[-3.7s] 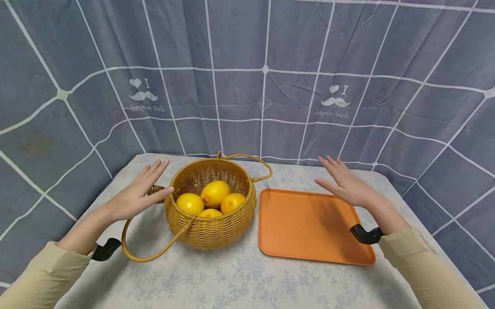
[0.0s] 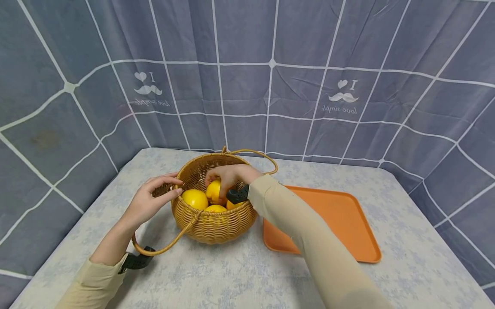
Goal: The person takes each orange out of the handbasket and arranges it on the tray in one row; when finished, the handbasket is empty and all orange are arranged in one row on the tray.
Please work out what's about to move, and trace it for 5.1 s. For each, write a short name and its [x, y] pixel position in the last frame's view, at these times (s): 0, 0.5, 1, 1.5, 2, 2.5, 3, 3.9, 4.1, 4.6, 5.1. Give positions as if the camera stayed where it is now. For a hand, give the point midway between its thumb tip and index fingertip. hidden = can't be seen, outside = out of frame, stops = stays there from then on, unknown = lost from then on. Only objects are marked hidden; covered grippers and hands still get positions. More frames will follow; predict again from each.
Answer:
yellow orange: [217, 191] [215, 187] [209, 175] [251, 163] [273, 176] [277, 192] [276, 197] [275, 201] [275, 201] [274, 205] [274, 205]
right hand: [211, 194] [210, 190] [204, 175] [247, 159] [272, 174] [276, 191] [274, 197] [271, 200] stops

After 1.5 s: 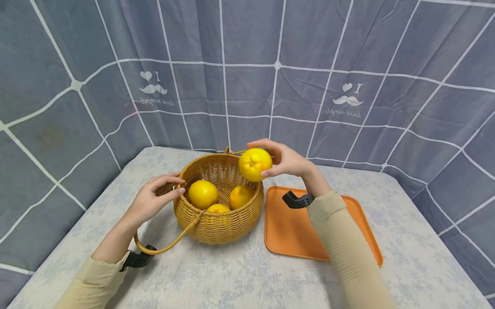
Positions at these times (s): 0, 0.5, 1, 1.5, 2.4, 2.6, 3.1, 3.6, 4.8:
yellow orange: [255, 164] [277, 178] [280, 194] [279, 199] [278, 202] [278, 203] [277, 207] stops
right hand: [250, 160] [275, 176] [279, 193] [276, 198] [274, 202] [273, 202] [274, 205] [274, 205] [283, 188]

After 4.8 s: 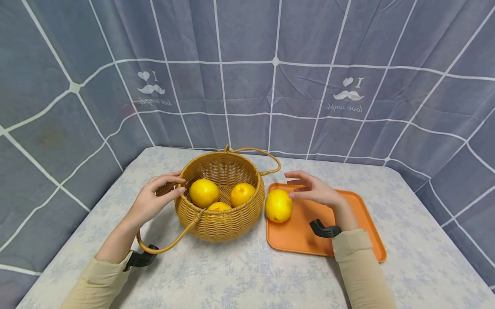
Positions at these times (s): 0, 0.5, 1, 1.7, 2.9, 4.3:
right hand: [284, 186] [257, 151] [204, 147] [193, 180] [196, 192] [203, 199]

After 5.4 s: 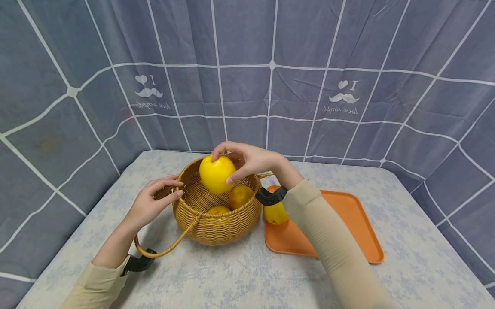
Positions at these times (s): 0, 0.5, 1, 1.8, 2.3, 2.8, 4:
yellow orange: [217, 173] [265, 169] [302, 185] [307, 205] [305, 209] stops
right hand: [217, 172] [271, 169] [307, 185] [309, 202] [306, 203] stops

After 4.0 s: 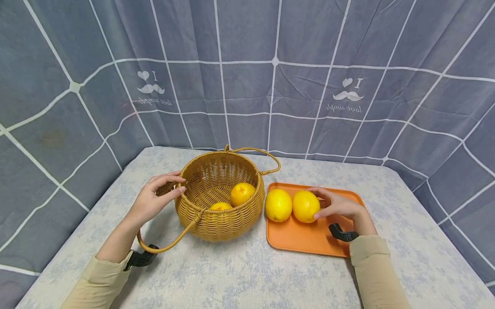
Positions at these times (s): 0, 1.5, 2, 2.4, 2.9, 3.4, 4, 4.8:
right hand: [307, 203] [306, 199] [307, 201] [308, 203] [310, 205] [310, 201] [310, 198] [293, 168]

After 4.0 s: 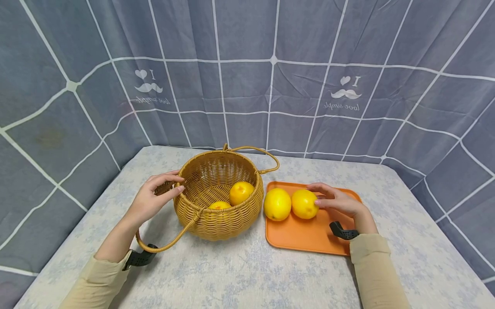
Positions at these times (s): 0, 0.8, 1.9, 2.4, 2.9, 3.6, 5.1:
right hand: [309, 196] [292, 167] [203, 177] [205, 191] [211, 203] [207, 197] [210, 199]

